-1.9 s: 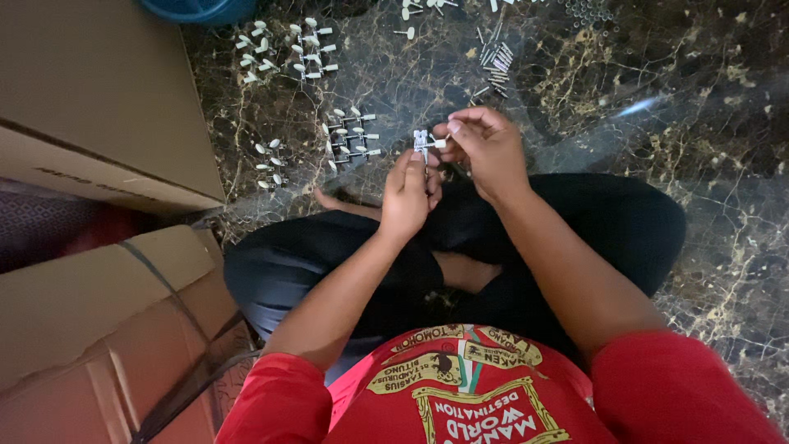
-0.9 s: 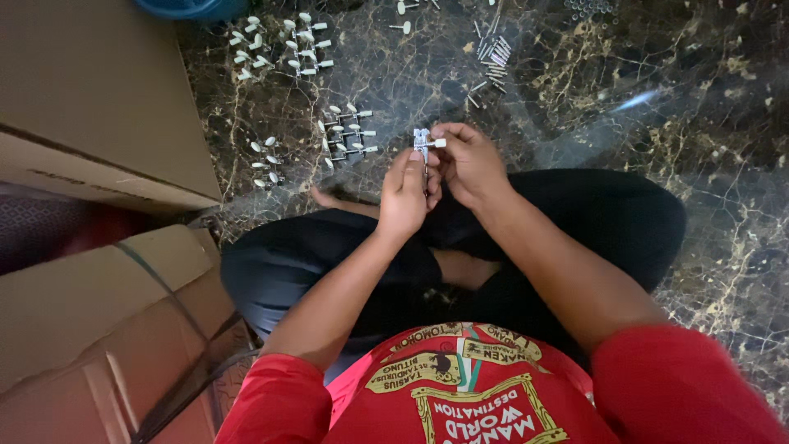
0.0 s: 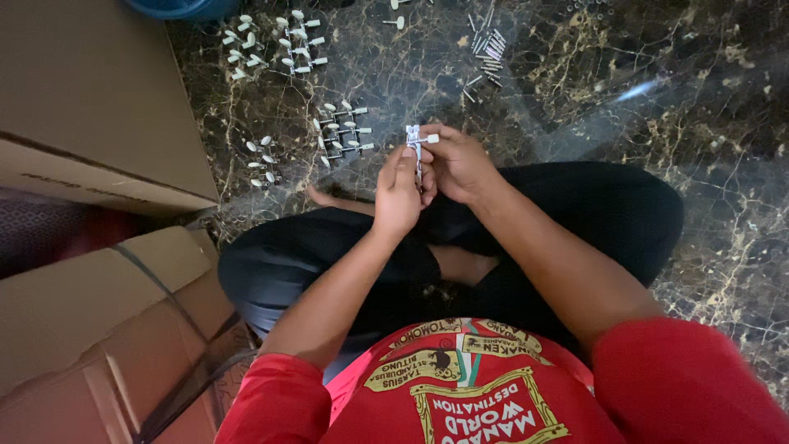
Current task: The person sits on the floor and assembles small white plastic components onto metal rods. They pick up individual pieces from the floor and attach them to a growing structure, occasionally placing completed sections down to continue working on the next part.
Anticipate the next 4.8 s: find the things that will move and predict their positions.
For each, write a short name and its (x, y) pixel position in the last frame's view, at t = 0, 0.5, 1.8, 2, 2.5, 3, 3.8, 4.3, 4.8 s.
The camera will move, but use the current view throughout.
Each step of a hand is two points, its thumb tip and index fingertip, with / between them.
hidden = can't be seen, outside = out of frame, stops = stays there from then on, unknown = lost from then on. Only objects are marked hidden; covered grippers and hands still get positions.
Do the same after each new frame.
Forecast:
left hand: (409, 151)/(431, 159) (405, 148)/(428, 157) (401, 142)/(409, 154) (402, 140)/(406, 147) (410, 149)/(408, 140) (409, 148)/(410, 141) (405, 147)/(414, 147) (410, 149)/(394, 132) (403, 147)/(391, 130)
right hand: (419, 140)/(417, 129) (422, 140)/(420, 130) (419, 138)/(412, 131) (416, 139)/(410, 131) (416, 139)/(416, 133) (414, 135)/(431, 115) (451, 115)/(450, 123) (444, 124)/(451, 124) (434, 126)/(432, 122)

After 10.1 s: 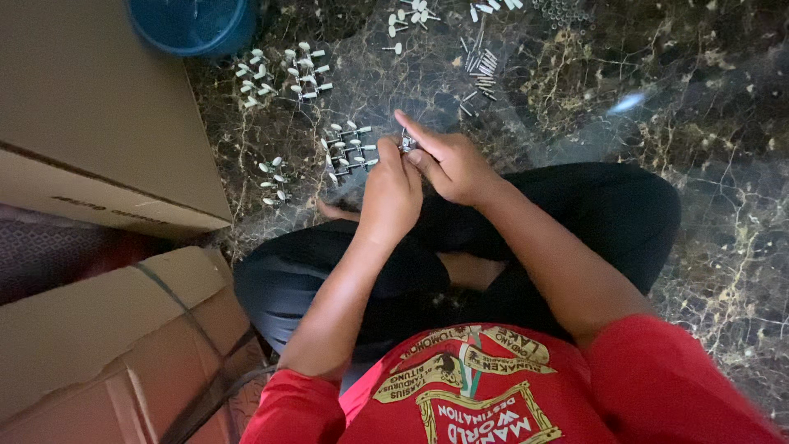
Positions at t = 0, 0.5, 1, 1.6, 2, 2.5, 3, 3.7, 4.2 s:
left hand: (406, 158)/(402, 151) (410, 161)/(402, 149) (415, 173)/(404, 152) (442, 171)/(411, 151) (428, 176)/(408, 163) (401, 159)/(412, 150) (401, 157)/(411, 153) (409, 159)/(402, 131) (402, 153)/(400, 132)
right hand: (416, 155)/(401, 120) (412, 158)/(397, 121) (413, 162)/(398, 129) (417, 163)/(401, 128) (407, 160)/(389, 122) (413, 150)/(410, 139) (435, 118)/(399, 107) (412, 143)/(409, 134) (408, 129)/(407, 124)

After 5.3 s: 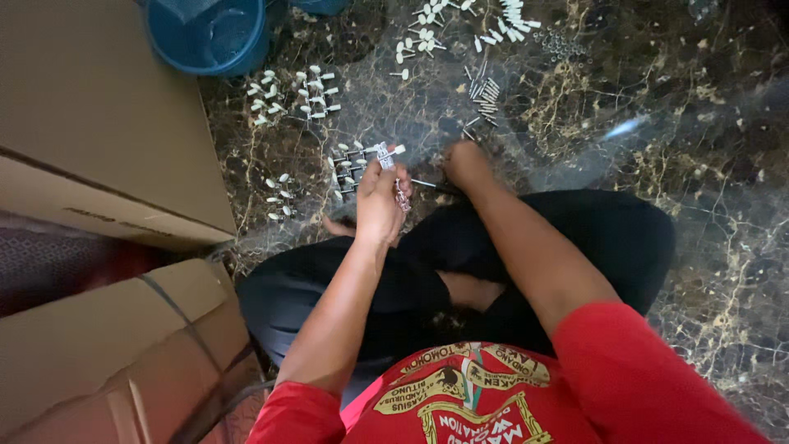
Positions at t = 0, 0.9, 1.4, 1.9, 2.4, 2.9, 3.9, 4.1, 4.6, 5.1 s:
metal tuner plate with white peg: (392, 173) (384, 171) (390, 172) (388, 172) (390, 172) (393, 170) (390, 167) (391, 166) (393, 166) (407, 165)
left hand: (394, 164)/(397, 159) (374, 164)/(382, 157) (378, 166)/(387, 150) (378, 164)/(383, 150) (376, 163)/(382, 149) (381, 162)/(387, 149) (381, 163)/(389, 145) (381, 163)/(389, 144) (379, 169)/(389, 148) (406, 169)/(422, 168)
right hand: (448, 157)/(454, 166) (479, 136)/(475, 137) (447, 152)/(446, 154) (420, 175)/(418, 165) (410, 167)/(413, 156) (401, 169)/(399, 161) (398, 168)/(401, 148) (397, 169)/(398, 151) (397, 168)/(400, 152) (411, 167)/(416, 155)

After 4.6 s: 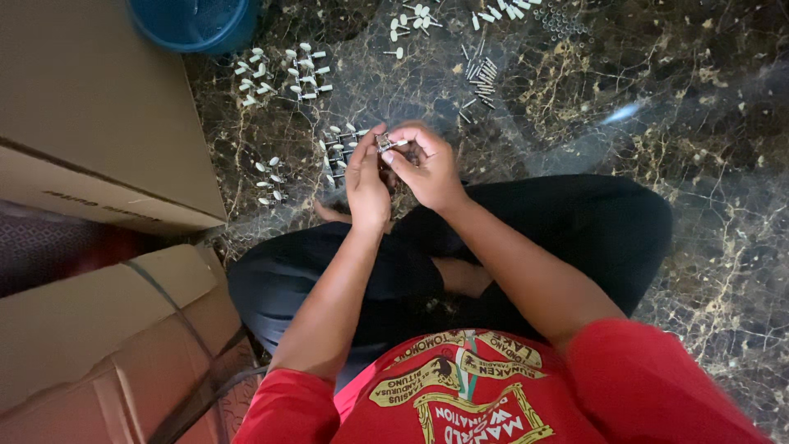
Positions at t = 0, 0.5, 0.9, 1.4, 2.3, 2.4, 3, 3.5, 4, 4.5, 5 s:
metal tuner plate with white peg: (385, 149) (400, 149) (400, 151) (405, 145) (398, 149) (399, 149) (399, 156) (393, 150) (391, 148) (395, 145) (398, 164)
left hand: (371, 152)/(381, 130) (399, 153)/(415, 151) (397, 163)/(400, 139) (400, 156)/(406, 138) (389, 152)/(396, 140) (389, 154)/(395, 140) (385, 157)/(391, 145) (384, 150)/(388, 139) (382, 150)/(381, 133) (386, 151)/(384, 132) (385, 153)/(389, 143)
right hand: (388, 152)/(392, 135) (404, 151)/(408, 139) (404, 150)/(408, 139) (405, 146)/(413, 136) (400, 145)/(405, 127) (400, 145)/(406, 128) (396, 147)/(403, 138) (401, 146)/(415, 130) (393, 145)/(397, 144) (395, 144)/(408, 127) (392, 146)/(402, 131)

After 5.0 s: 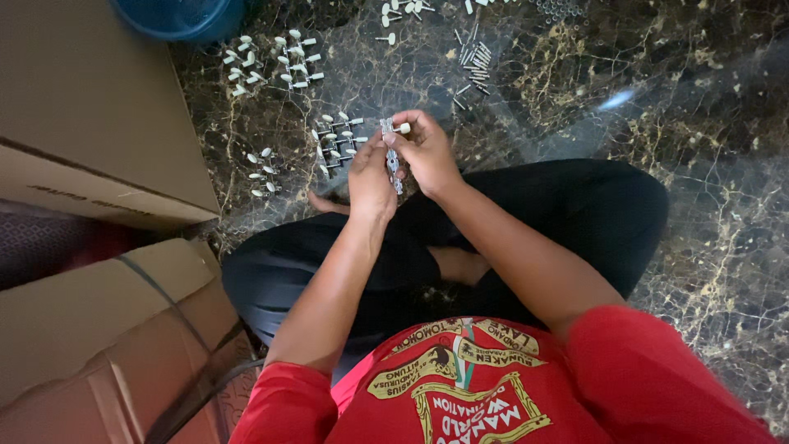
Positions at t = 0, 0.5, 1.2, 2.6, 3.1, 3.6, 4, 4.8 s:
right hand: (385, 135)/(395, 120) (385, 137)/(393, 121) (388, 138)/(388, 135) (394, 138)/(400, 135) (398, 137)/(413, 117) (400, 140)/(402, 127) (398, 138)/(400, 127) (414, 122)/(416, 115)

